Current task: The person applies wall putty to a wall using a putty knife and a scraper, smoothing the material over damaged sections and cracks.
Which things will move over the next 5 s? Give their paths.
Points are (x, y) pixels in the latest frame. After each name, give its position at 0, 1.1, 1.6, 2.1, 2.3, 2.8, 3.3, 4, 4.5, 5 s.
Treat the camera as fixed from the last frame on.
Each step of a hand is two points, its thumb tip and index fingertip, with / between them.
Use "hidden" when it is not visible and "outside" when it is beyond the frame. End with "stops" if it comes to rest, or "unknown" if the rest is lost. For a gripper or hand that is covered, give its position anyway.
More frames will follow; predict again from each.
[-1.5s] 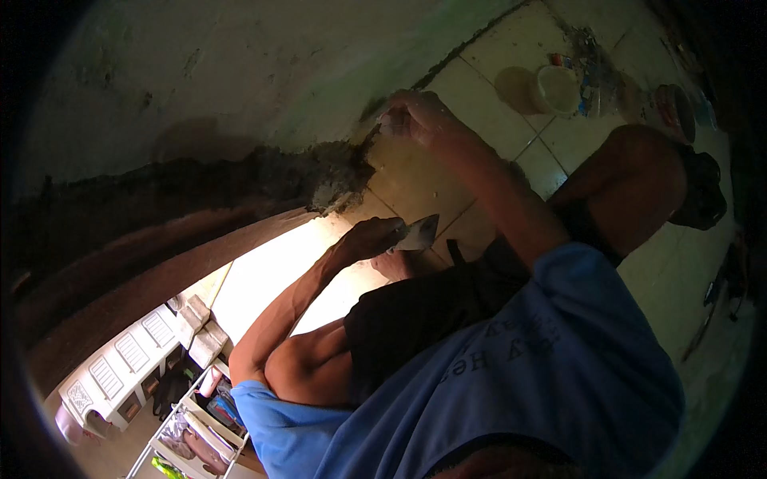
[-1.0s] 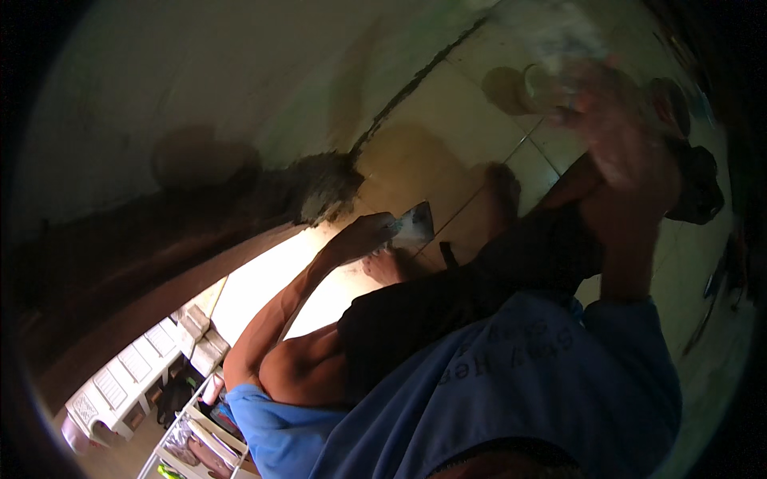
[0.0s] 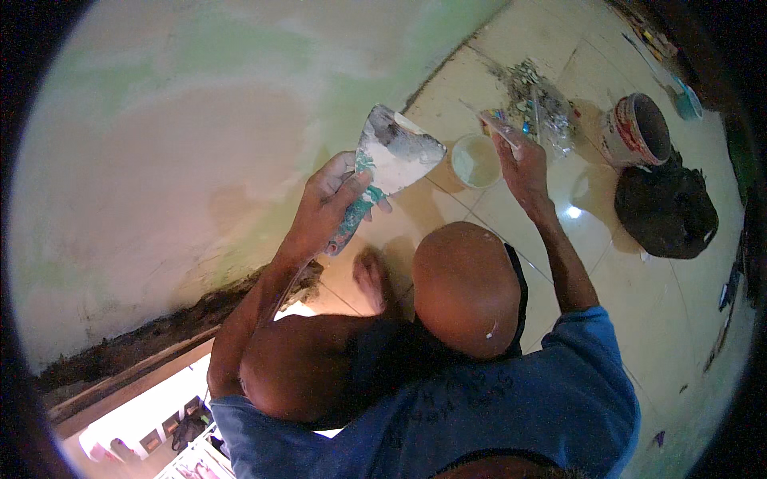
wide putty knife with green handle: (381, 170) (407, 157) (385, 162) (375, 149) (365, 154) (389, 163) (389, 164) (386, 187) (401, 185) (405, 180)
rectangular metal scraper with orange grip: (494, 125) (470, 171) (432, 167) (448, 164) (454, 158) (442, 148) (472, 139) (473, 176) (466, 175) (475, 200)
left hand: (368, 176)/(377, 168) (422, 169)/(417, 155) (401, 176)/(397, 172) (389, 160)/(382, 153) (366, 161)/(365, 157) (388, 162)/(396, 157) (382, 173)/(386, 162) (381, 193)/(385, 188) (394, 190)/(400, 183) (398, 194)/(411, 194)
right hand: (497, 140)/(494, 119) (478, 179)/(486, 178) (430, 177)/(441, 183) (456, 173)/(454, 170) (461, 171)/(461, 165) (463, 147)/(455, 135) (473, 158)/(478, 144) (479, 190)/(477, 189) (472, 187)/(473, 182) (484, 202)/(483, 194)

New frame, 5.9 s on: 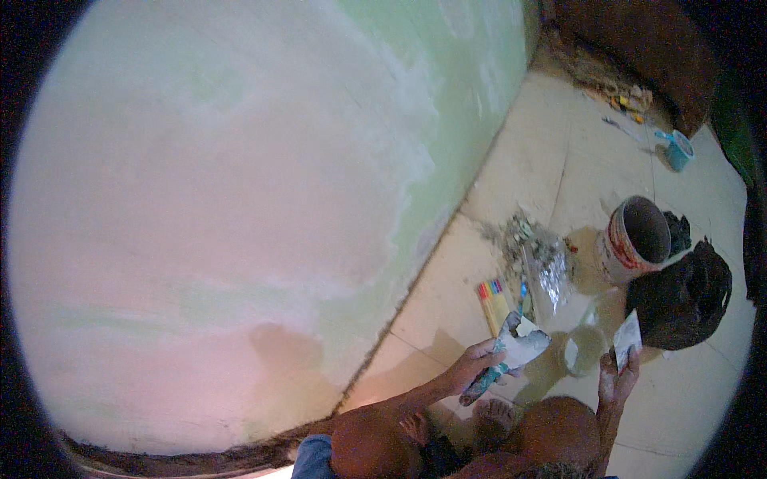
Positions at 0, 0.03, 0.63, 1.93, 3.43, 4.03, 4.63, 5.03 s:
wide putty knife with green handle: (512, 353) (509, 348) (472, 260) (442, 244) (426, 290) (397, 265) (364, 277) (353, 279)
rectangular metal scraper with orange grip: (627, 339) (624, 333) (627, 37) (504, 233) (492, 243) (498, 234) (482, 232) (479, 235)
left hand: (506, 351)/(515, 346) (503, 347)/(512, 340) (467, 275)/(488, 241) (447, 275)/(438, 236) (422, 289)/(432, 277) (395, 274)/(397, 258) (358, 309)/(354, 273) (347, 315)/(343, 278)
right hand: (627, 351)/(627, 342) (627, 345)/(624, 336) (656, 77)/(638, 57) (522, 231)/(514, 229) (518, 263)/(494, 245) (507, 249)/(500, 234) (497, 241)/(478, 229) (509, 234)/(475, 222)

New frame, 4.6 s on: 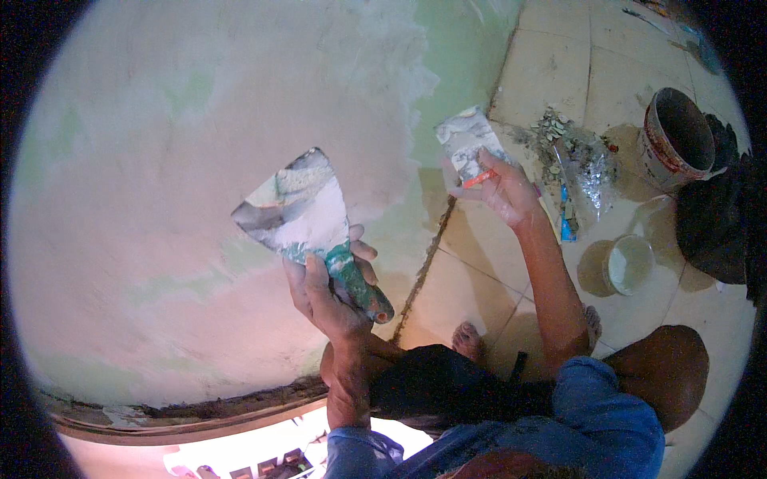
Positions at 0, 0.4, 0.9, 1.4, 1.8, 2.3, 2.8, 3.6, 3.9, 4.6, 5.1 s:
wide putty knife with green handle: (314, 228) (302, 232) (286, 257) (291, 266) (292, 268) (299, 265) (304, 270) (307, 274) stops
rectangular metal scraper with orange grip: (471, 145) (466, 149) (413, 80) (347, 51) (385, 81) (348, 96) (348, 25) (342, 68) (370, 46) (346, 47) (377, 47)
left hand: (306, 254)/(312, 225) (294, 261)/(302, 231) (279, 286)/(285, 252) (283, 296)/(290, 259) (285, 297)/(293, 265) (291, 297)/(303, 265) (297, 301)/(309, 269) (300, 305)/(312, 271) (298, 308)/(315, 275) (299, 304)/(306, 275) (300, 312)/(311, 278)
right hand: (485, 151)/(469, 141) (495, 143)/(462, 135) (418, 106)/(413, 67) (353, 76)/(339, 41) (376, 103)/(376, 71) (346, 119)/(345, 83) (348, 54)/(342, 21) (336, 94)/(343, 54) (358, 71)/(369, 37) (353, 75)/(341, 43) (363, 71)/(373, 44)

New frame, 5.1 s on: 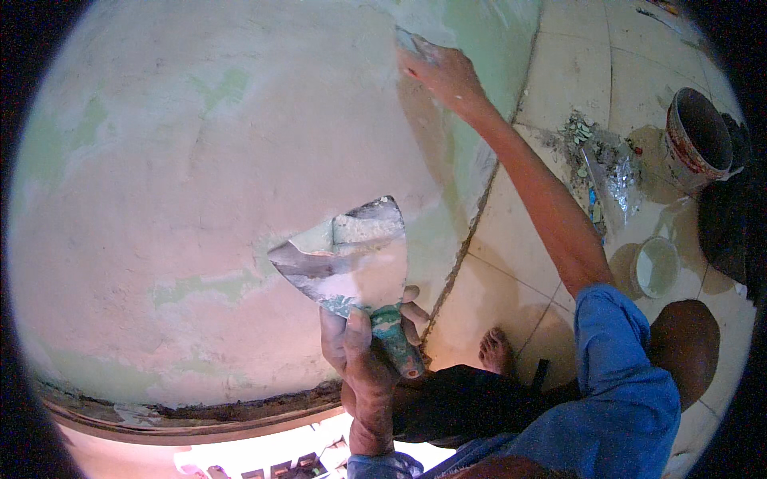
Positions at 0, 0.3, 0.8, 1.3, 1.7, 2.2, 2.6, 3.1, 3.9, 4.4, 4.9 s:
wide putty knife with green handle: (358, 275) (356, 273) (354, 273) (354, 275) (354, 273) (350, 272) (352, 273) (349, 274) (350, 269) (354, 254) (349, 257)
rectangular metal scraper with orange grip: (413, 47) (376, 98) (414, 88) (373, 101) (382, 56) (398, 61) (373, 92) (388, 80) (436, 111) (430, 147) (385, 207)
left hand: (353, 311)/(358, 276) (352, 306)/(362, 274) (348, 304)/(351, 275) (350, 305)/(353, 276) (352, 309)/(361, 277) (346, 306)/(354, 275) (347, 305)/(347, 276) (343, 304)/(347, 276) (346, 302)/(347, 274) (349, 280)/(355, 259) (355, 274)/(366, 261)
right hand: (400, 69)/(408, 44) (373, 121)/(380, 81) (414, 110)/(407, 77) (371, 129)/(375, 85) (377, 86)/(385, 47) (395, 89)/(400, 54) (382, 122)/(372, 84) (379, 106)/(397, 68) (430, 127)/(431, 95) (433, 175)/(423, 137) (432, 238)/(373, 206)

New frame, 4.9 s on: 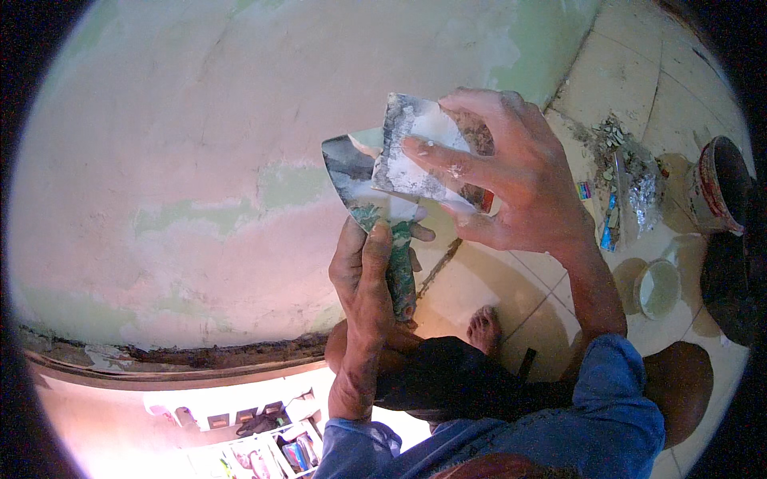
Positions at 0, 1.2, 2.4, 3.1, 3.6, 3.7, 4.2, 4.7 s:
rectangular metal scraper with orange grip: (431, 152) (480, 42) (469, 41) (476, 89) (455, 89) (479, 68) (497, 49) (476, 60)
left hand: (379, 222)/(391, 209) (376, 243)/(378, 216) (371, 243)/(374, 216) (378, 244)/(381, 217) (378, 246)/(382, 220) (377, 248)/(380, 223) stops
right hand: (472, 199)/(422, 148) (457, 70)/(471, 38) (467, 71)/(464, 37) (461, 103)/(472, 68) (451, 104)/(457, 66) (471, 91)/(478, 55) (490, 71)/(495, 43) (472, 76)/(484, 46)

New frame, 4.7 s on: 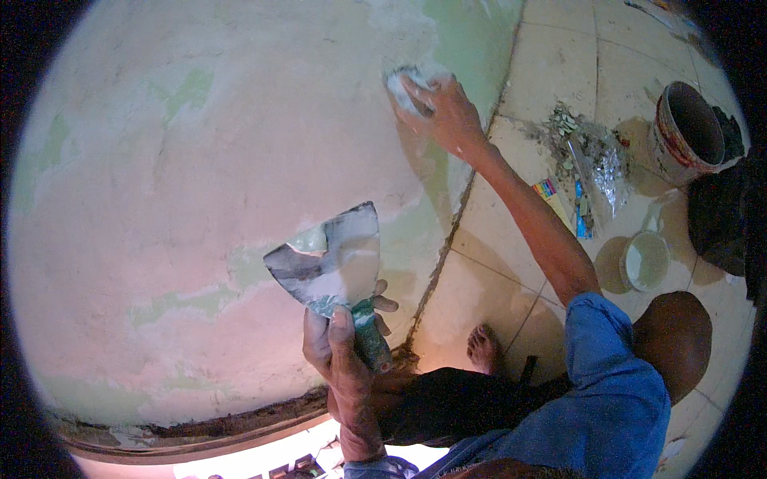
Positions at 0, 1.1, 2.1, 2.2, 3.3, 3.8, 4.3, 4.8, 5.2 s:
wide putty knife with green handle: (336, 274) (349, 262) (348, 269) (349, 265) (361, 248) (353, 241) (351, 238) (336, 259) (392, 372)
rectangular metal scraper with orange grip: (411, 91) (442, 79) (409, 113) (420, 134) (459, 182) (450, 165) (403, 205) (416, 202) (291, 241)
left hand: (337, 309)/(344, 280) (350, 292)/(349, 269) (348, 298)/(355, 274) (348, 299)/(355, 274) (363, 279)/(371, 254) (365, 267)/(345, 233) (354, 270)/(351, 234) (347, 290)/(330, 252) (408, 400)/(360, 361)
right hand: (410, 109)/(416, 74) (429, 101)/(436, 69) (407, 140)/(410, 102) (414, 150)/(416, 112) (462, 181)/(455, 171) (488, 153)/(445, 147) (426, 248)/(400, 189) (434, 230)/(404, 184) (318, 266)/(276, 235)

